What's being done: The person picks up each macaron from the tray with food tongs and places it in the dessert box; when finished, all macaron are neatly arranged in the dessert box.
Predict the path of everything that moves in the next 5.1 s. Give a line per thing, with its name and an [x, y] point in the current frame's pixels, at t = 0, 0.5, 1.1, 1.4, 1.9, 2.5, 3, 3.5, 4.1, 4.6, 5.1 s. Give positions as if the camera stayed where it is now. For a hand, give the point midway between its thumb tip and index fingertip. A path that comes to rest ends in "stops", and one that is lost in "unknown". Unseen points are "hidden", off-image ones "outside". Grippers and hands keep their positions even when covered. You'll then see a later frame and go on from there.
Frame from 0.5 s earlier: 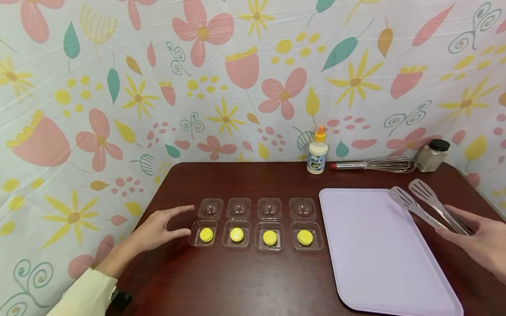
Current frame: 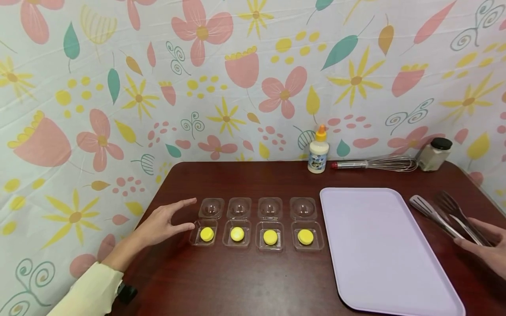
metal food tongs: [457, 225] [461, 229] [464, 232] stops
clear plastic dessert box lid: [303, 207] [303, 207] [303, 207] [303, 207] [303, 207] [303, 207] [301, 200] [301, 209] [305, 227] [305, 232] [306, 234]
left hand: [203, 213] [219, 201] [264, 185] [290, 191] [307, 206] [309, 206] [306, 199] [304, 209] [309, 228] [311, 232] [310, 234]
right hand: [470, 219] [474, 222] [413, 206] [356, 218] [321, 230] [318, 234] [317, 234] [323, 223] [322, 227] [322, 233] [322, 235]

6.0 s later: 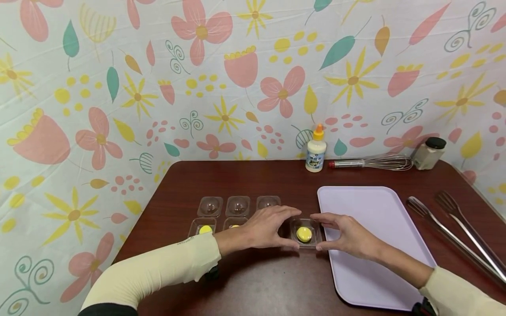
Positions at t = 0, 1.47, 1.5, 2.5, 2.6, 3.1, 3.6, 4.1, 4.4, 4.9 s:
clear plastic dessert box lid: [268, 205] [268, 205] [268, 205] [268, 205] [268, 205] [266, 200] [264, 205] [266, 216] [268, 222] [268, 229]
left hand: [309, 230] [269, 200] [269, 200] [271, 205] [271, 205] [268, 199] [265, 205] [267, 216] [268, 222] [269, 229]
right hand: [320, 232] [287, 225] [286, 225] [283, 231] [283, 231] [284, 227] [286, 209] [283, 216] [284, 222] [284, 229]

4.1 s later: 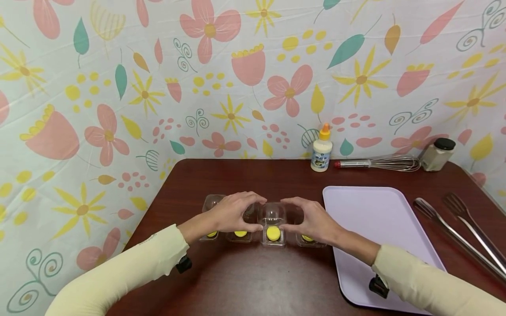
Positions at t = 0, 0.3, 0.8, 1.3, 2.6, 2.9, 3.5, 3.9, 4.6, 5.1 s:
clear plastic dessert box lid: [272, 215] [273, 221] [274, 228] stops
left hand: [272, 215] [273, 221] [274, 229] [274, 231] [273, 225] [263, 203] [247, 197] [245, 202] [245, 203] [243, 198]
right hand: [289, 215] [290, 221] [290, 229] [290, 231] [290, 227] [286, 221] [263, 227] [256, 229] stops

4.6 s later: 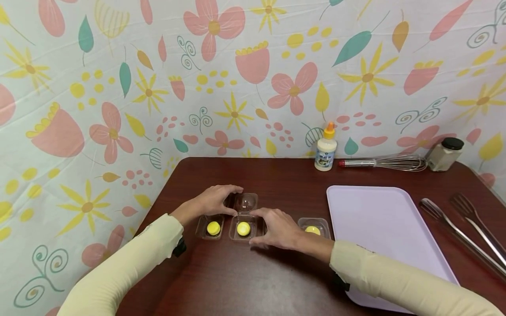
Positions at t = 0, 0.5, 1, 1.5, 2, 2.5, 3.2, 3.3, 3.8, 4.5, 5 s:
clear plastic dessert box lid: [246, 203] [243, 198] [242, 201] [244, 212] [244, 223] [244, 227] stops
left hand: [249, 202] [246, 197] [242, 201] [243, 211] [244, 221] [245, 226] [246, 227] [245, 227] [245, 227] [232, 194] [221, 192]
right hand: [258, 227] [259, 227] [263, 211] [258, 212] [259, 222] [260, 227] [260, 229] [260, 229] [260, 228] [250, 222] [236, 221]

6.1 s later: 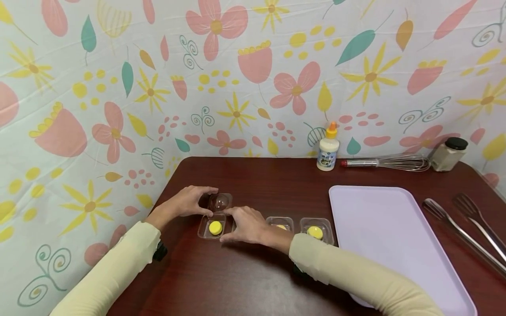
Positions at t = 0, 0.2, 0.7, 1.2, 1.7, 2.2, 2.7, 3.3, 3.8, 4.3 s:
clear plastic dessert box lid: [221, 202] [220, 202] [218, 202] [215, 199] [215, 206] [216, 216] [216, 222] [215, 224] [216, 226] hidden
left hand: [224, 202] [224, 202] [222, 201] [218, 199] [217, 207] [216, 215] [217, 221] [217, 223] [217, 225] unknown
right hand: [229, 226] [228, 226] [228, 226] [229, 225] [231, 215] [228, 216] [228, 223] stops

